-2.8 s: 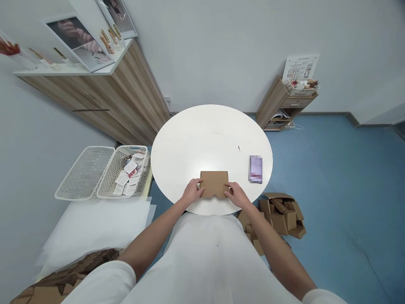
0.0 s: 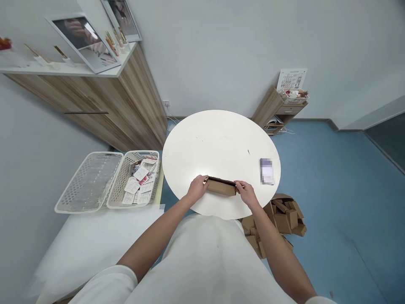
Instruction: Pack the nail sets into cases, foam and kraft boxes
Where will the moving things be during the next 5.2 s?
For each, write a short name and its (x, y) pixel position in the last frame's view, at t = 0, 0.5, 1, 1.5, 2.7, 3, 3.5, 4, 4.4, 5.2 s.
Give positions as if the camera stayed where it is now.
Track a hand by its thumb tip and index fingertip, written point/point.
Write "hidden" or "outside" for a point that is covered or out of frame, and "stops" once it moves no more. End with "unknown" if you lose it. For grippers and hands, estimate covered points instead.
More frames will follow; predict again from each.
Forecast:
brown kraft mailer box: (221, 187) (222, 187) (221, 187) (220, 191) (230, 205) (224, 207) (232, 211) (285, 227) (296, 222) (296, 222)
left hand: (207, 183)/(209, 178) (208, 184)/(210, 179) (208, 186)/(210, 180) (209, 189)/(208, 185) (216, 207)/(210, 194) (214, 206)/(209, 194) (254, 212)/(248, 200) (332, 235)/(327, 222) (324, 235)/(316, 223) (235, 222)/(229, 214)
right hand: (237, 183)/(233, 183) (238, 189)/(234, 187) (237, 190)/(234, 187) (235, 196)/(235, 190) (235, 212)/(238, 197) (234, 211)/(236, 196) (271, 222)/(274, 211) unknown

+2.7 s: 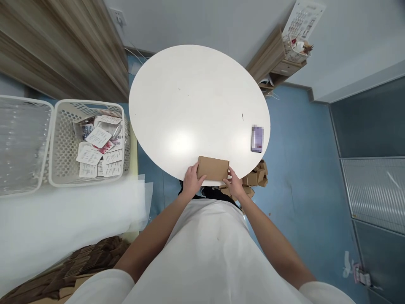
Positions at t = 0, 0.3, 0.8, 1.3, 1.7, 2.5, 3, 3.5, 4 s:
brown kraft mailer box: (213, 169) (207, 171) (215, 174) (255, 184) (264, 180) (264, 180) hidden hidden hidden
left hand: (206, 177)/(200, 164) (204, 176)/(198, 163) (243, 180)/(238, 169) (297, 193)/(294, 183) (292, 194)/(287, 185) (227, 191)/(220, 183) (169, 215)/(164, 203) (128, 219)/(124, 207) (102, 174)/(100, 170)
right hand: (225, 180)/(228, 167) (224, 179)/(226, 165) (256, 186)/(258, 177) unknown

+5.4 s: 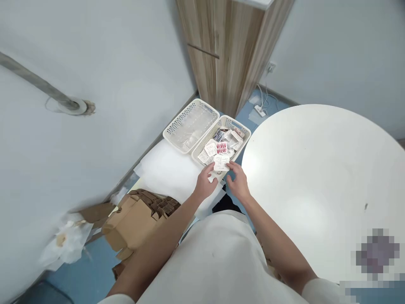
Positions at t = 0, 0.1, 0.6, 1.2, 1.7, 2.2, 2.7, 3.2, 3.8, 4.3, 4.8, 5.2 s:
white card of multicolored press-on nails: (221, 163) (223, 174) (251, 228) (330, 267) (335, 258) (346, 255) (354, 260) (358, 282) (355, 274) (356, 277) (353, 272) (325, 244)
left hand: (217, 178)/(215, 163) (216, 188)/(217, 174) (244, 232)/(246, 225) (315, 265)/(308, 259) (337, 252)/(327, 251) (344, 251)/(334, 243) (346, 265)/(334, 256) (361, 281)/(350, 273) (360, 282)/(342, 269) (355, 284)/(343, 265) (336, 280)/(353, 259) (312, 250)/(320, 227)
right hand: (229, 176)/(227, 165) (231, 188)/(228, 177) (263, 245)/(257, 233) (357, 289)/(337, 272) (352, 276)/(340, 259) (371, 270)/(354, 258) (372, 282)/(359, 270) (379, 287)/(361, 273) (354, 294)/(369, 269) (356, 295)/(374, 271) (353, 289)/(371, 266) (329, 261)/(338, 238)

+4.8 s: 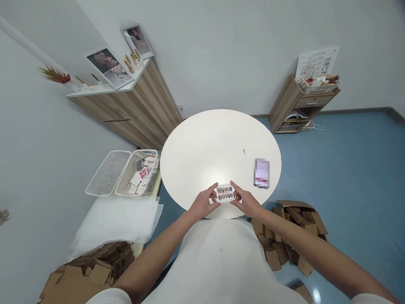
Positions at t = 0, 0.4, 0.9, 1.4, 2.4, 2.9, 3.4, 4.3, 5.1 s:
white card of multicolored press-on nails: (225, 193) (212, 188) (182, 181) (175, 181) (171, 172) stops
left hand: (219, 205)/(218, 184) (206, 198)/(204, 180) (178, 191)/(177, 179) (172, 188)/(172, 179) (168, 184)/(167, 174) (167, 183)/(167, 173) (165, 192)/(165, 184) (118, 235)/(121, 224) (98, 207)/(102, 203)
right hand: (232, 203)/(230, 181) (219, 197)/(218, 179) (185, 187)/(188, 177) (177, 189)/(181, 177) (170, 184)/(176, 173) (171, 185)/(176, 174) (174, 191)/(175, 180) (141, 202)/(138, 190) (113, 191)/(111, 191)

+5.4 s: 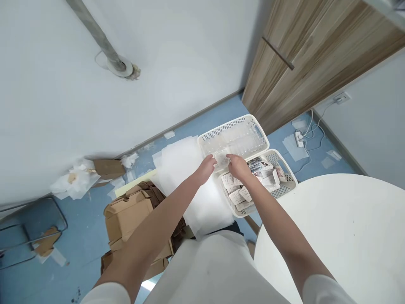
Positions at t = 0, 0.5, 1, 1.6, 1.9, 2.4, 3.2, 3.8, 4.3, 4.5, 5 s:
clear hinged plastic case: (221, 159) (221, 159) (224, 171) (239, 286) outside outside outside outside outside outside outside
left hand: (217, 161)/(216, 158) (221, 158)/(219, 157) (218, 175)/(216, 166) (230, 274)/(232, 251) outside/(267, 281) outside outside outside outside outside outside
right hand: (232, 164)/(225, 157) (226, 160)/(225, 153) (231, 176)/(232, 167) (259, 297)/(260, 269) outside outside outside outside outside outside outside

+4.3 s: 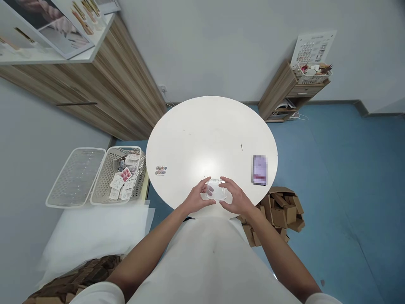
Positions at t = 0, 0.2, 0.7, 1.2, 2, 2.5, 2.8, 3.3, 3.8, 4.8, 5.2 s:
clear hinged plastic case: (217, 190) (218, 191) (216, 190) (219, 189) (210, 188) (209, 190) (210, 188) (210, 182) (212, 170) stops
left hand: (216, 202)/(211, 177) (217, 204)/(214, 179) (218, 203)/(212, 180) (211, 201)/(211, 195) (204, 198)/(203, 191) (203, 201)/(203, 194) (204, 202)/(202, 193) (205, 199)/(203, 190) (207, 187)/(204, 178) (174, 189)/(176, 185) (160, 179)/(159, 165)
right hand: (223, 203)/(219, 187) (225, 205)/(221, 189) (224, 203)/(221, 188) (228, 179)/(223, 184) (216, 199)/(218, 189) (210, 200)/(215, 194) (212, 202)/(218, 194) (214, 199)/(217, 191) (216, 187)/(217, 179) (206, 182)/(213, 175) (166, 178)/(169, 165)

